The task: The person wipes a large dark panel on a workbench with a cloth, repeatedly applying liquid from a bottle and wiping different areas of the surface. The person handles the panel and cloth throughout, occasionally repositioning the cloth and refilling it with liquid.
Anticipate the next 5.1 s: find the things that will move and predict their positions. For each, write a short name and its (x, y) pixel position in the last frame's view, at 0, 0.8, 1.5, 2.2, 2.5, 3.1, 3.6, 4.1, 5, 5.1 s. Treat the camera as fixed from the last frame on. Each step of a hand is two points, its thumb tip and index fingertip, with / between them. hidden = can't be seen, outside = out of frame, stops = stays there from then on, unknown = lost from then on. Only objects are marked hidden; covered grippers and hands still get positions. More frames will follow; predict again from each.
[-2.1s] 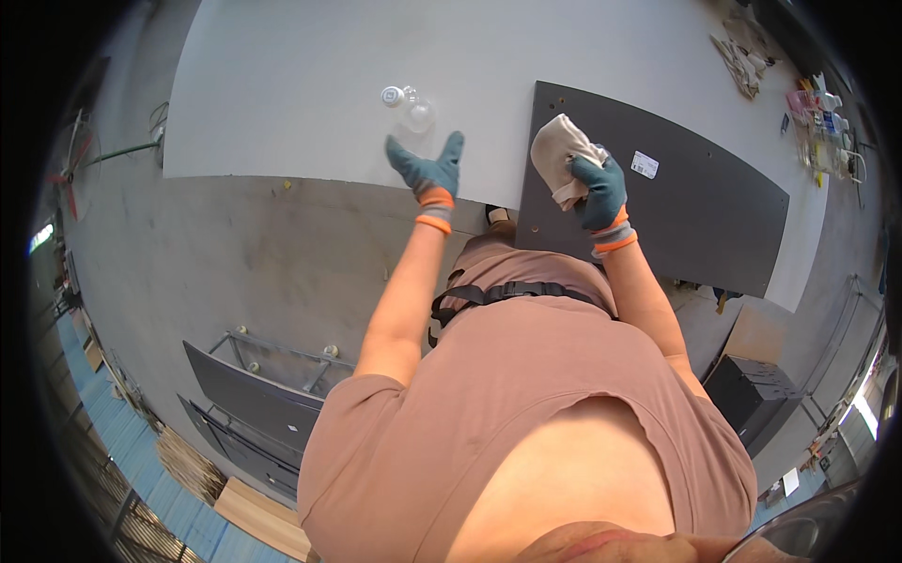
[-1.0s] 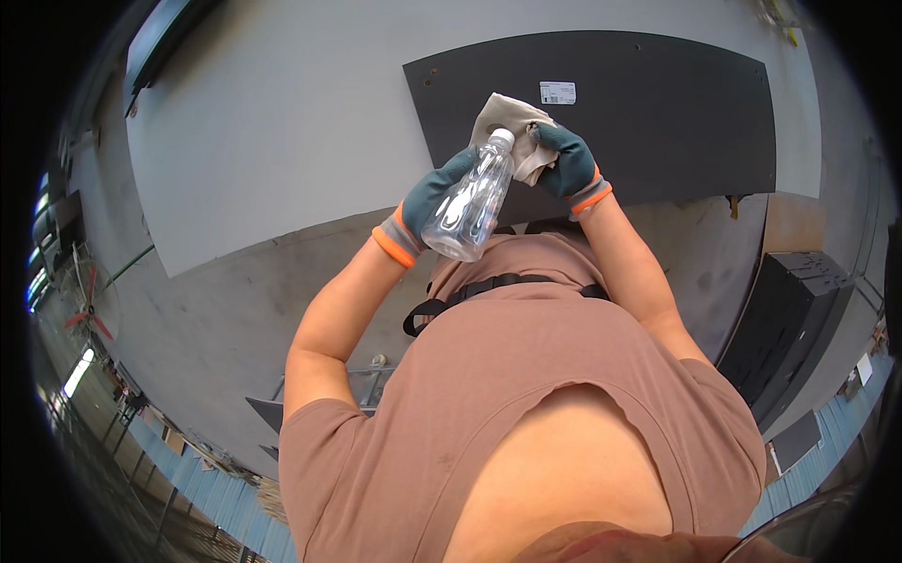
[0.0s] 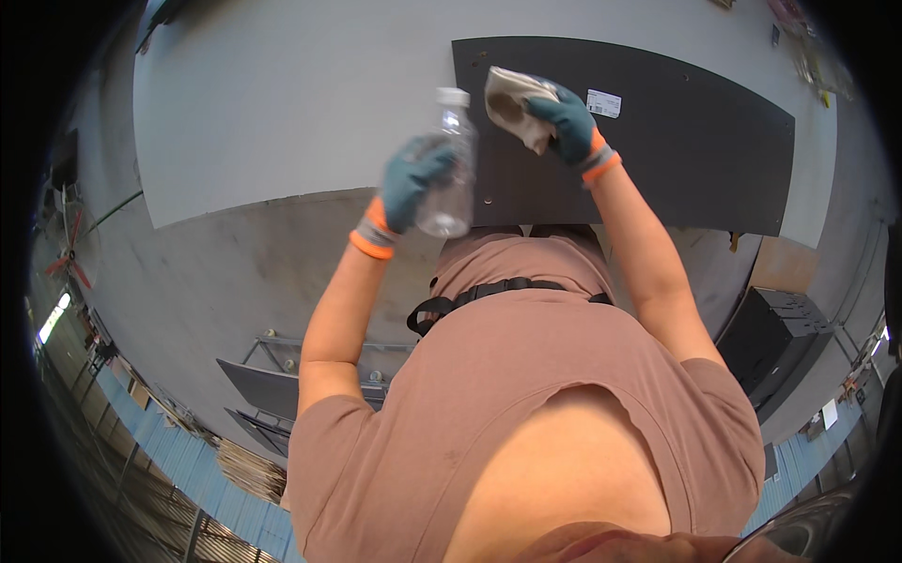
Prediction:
clear plastic bottle with white cap: (447, 166) (294, 118) (317, 122) stops
off-white wiping cloth: (517, 106) (461, 134) (470, 118) (468, 101) (465, 78) (515, 36) (452, 55) (491, 197) (463, 208) (485, 202)
left hand: (441, 149)/(451, 142) (329, 98)/(283, 113) (437, 211)/(431, 208) (480, 202)/(479, 197) (481, 199)/(482, 193) (481, 197)/(482, 191) (476, 195)/(481, 187) (420, 218)/(477, 189) stops
right hand: (525, 100)/(511, 86) (468, 145)/(454, 129) (484, 152)/(466, 136) (476, 118)/(458, 98) (469, 99)/(455, 75) (508, 65)/(503, 38) (458, 85)/(442, 71) (511, 210)/(487, 195) (486, 227)/(461, 216) (511, 219)/(486, 207)

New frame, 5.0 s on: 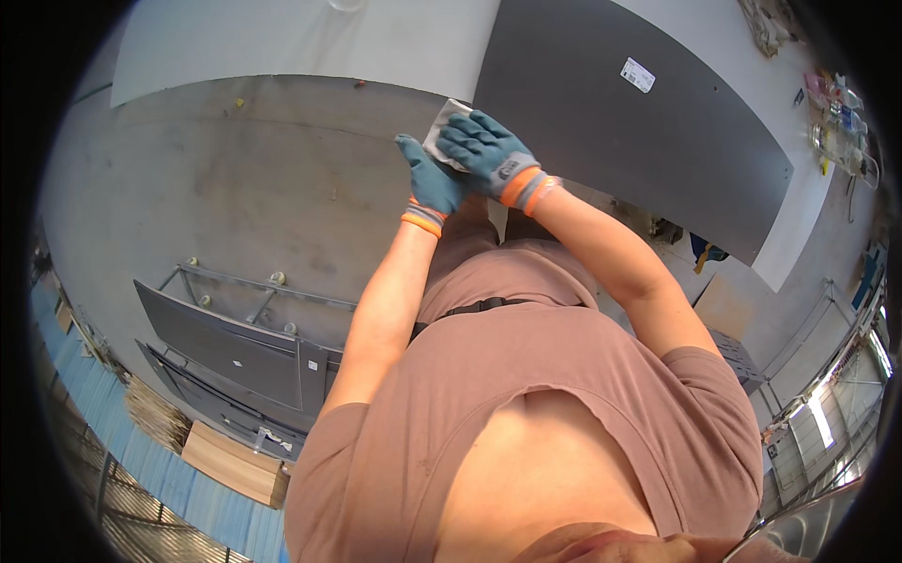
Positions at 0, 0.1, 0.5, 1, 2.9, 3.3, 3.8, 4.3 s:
off-white wiping cloth: (450, 132) (477, 132) (453, 101) (566, 123) (596, 160) (599, 166) (586, 167) (576, 169)
left hand: (395, 136)/(464, 120) (395, 138)/(466, 128) (410, 129)/(468, 128) (453, 132)/(464, 128) (452, 127)/(463, 127) stops
right hand: (468, 160)/(445, 141) (500, 158)/(476, 137) (472, 133)/(454, 105) (566, 151)/(571, 120) (580, 170)/(575, 159) (580, 176)/(577, 165) (574, 181)/(569, 168) (568, 185)/(561, 173)

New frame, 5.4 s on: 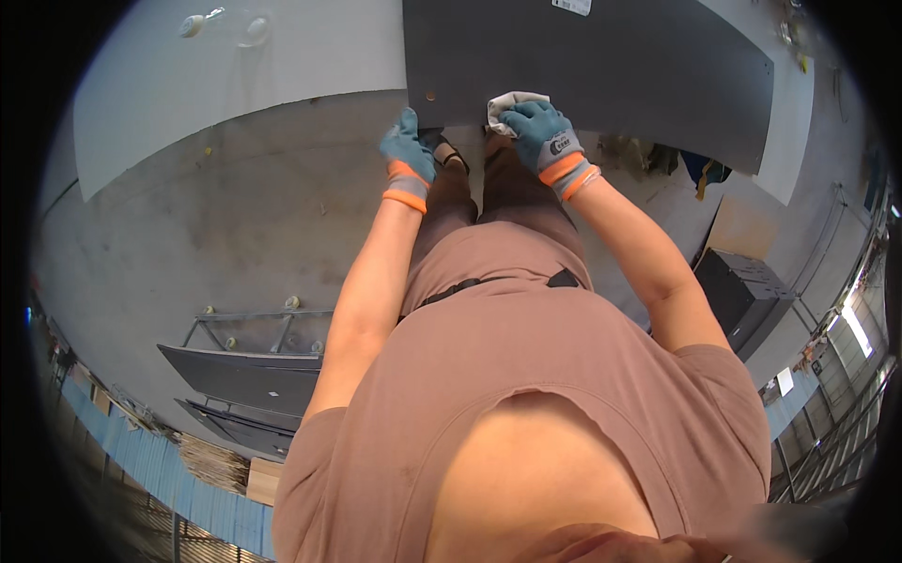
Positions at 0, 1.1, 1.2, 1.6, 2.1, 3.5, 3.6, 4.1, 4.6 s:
off-white wiping cloth: (513, 110) outside (477, 92) outside (627, 55) (573, 68) (645, 90) (595, 92) (585, 78)
left hand: (408, 109)/(417, 105) (410, 120)/(418, 117) (410, 120)/(417, 118) (404, 117)/(401, 117) outside outside stops
right hand: (507, 123)/(500, 112) (471, 9)/outside (487, 101)/(468, 90) outside (614, 62)/(606, 63) (574, 74)/(568, 74) (622, 84)/(619, 88) (581, 87)/(592, 89) (577, 78)/(589, 77)

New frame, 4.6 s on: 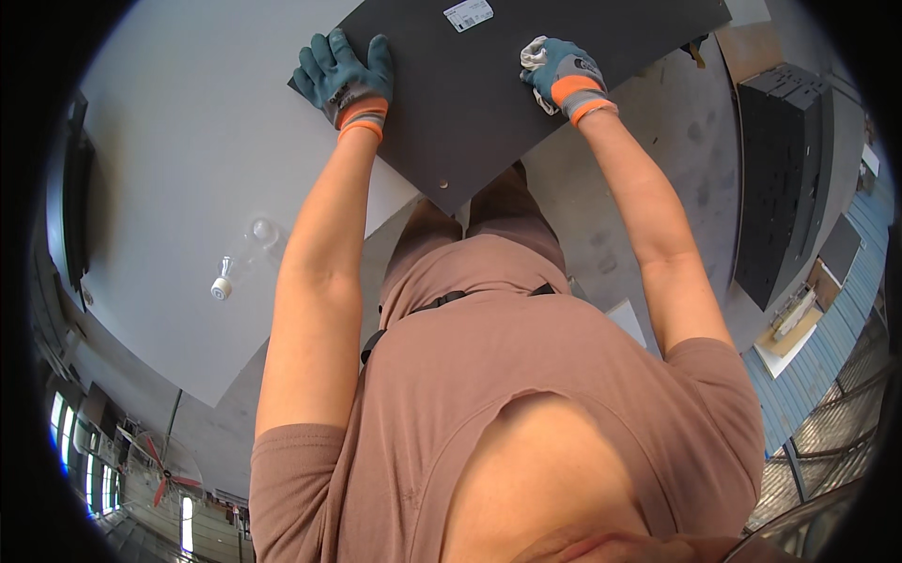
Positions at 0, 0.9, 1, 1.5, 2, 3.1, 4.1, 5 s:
off-white wiping cloth: (536, 63) (543, 59) (541, 58) (539, 57) (549, 52) (519, 124) stops
right hand: (530, 70)/(537, 58) (539, 69)/(542, 63) (537, 71)/(539, 64) (534, 64)/(538, 54) (540, 66)/(543, 58) (530, 139)/(519, 134) stops

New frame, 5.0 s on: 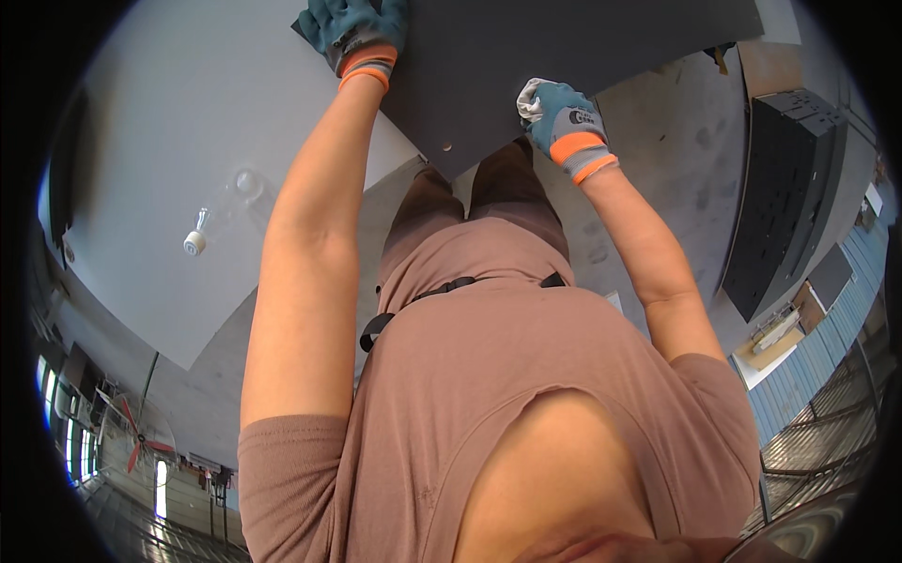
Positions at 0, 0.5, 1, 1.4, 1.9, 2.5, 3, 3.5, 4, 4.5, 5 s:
off-white wiping cloth: (531, 99) (476, 137) (501, 119) (509, 118) (551, 83) outside (654, 28) (547, 81) (692, 5) (578, 55) (660, 34)
left hand: (400, 1)/outside (396, 1)/outside (389, 2)/outside (393, 0)/outside outside outside (372, 2)/outside (369, 3)/outside unknown
right hand: (537, 112)/(531, 106) (487, 152)/(485, 149) (502, 136)/(495, 133) (507, 132)/(501, 135) (534, 100)/(528, 102) (603, 0)/outside (647, 26)/(638, 27) (543, 94)/(532, 93) (683, 5)/(678, 7) (566, 66)/(559, 63) (642, 31)/(643, 33)

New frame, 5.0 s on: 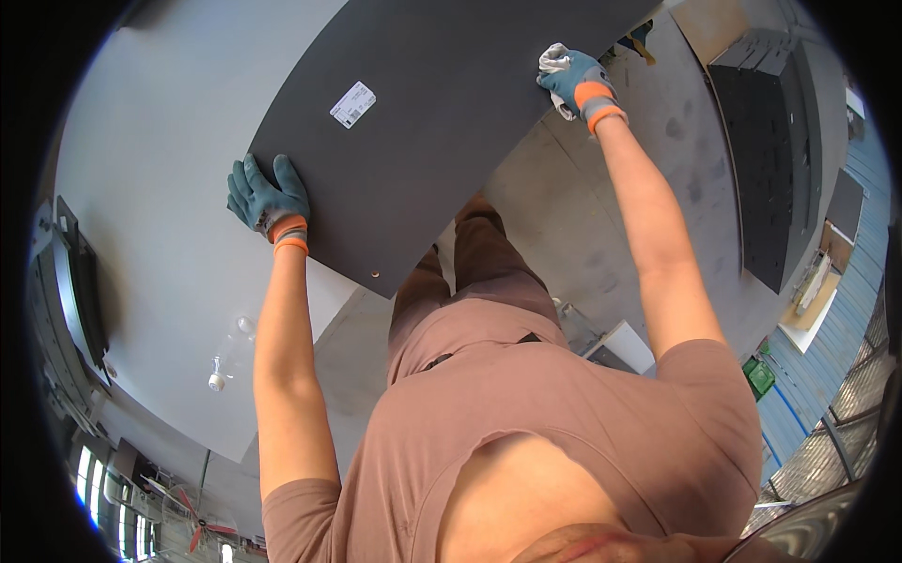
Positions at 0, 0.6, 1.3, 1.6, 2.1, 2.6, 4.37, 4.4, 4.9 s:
off-white wiping cloth: (555, 66) (550, 58) (616, 22) (412, 161) (561, 15) (439, 122) (382, 58) (370, 36) (296, 96)
right hand: (536, 73)/(540, 73) (533, 65)/(544, 58) (611, 23)/(614, 22) (414, 183)/(410, 177) (557, 27)/(560, 26) (438, 141)/(439, 147) (388, 83)/(374, 77) (374, 58)/(360, 52) (292, 115)/(284, 113)

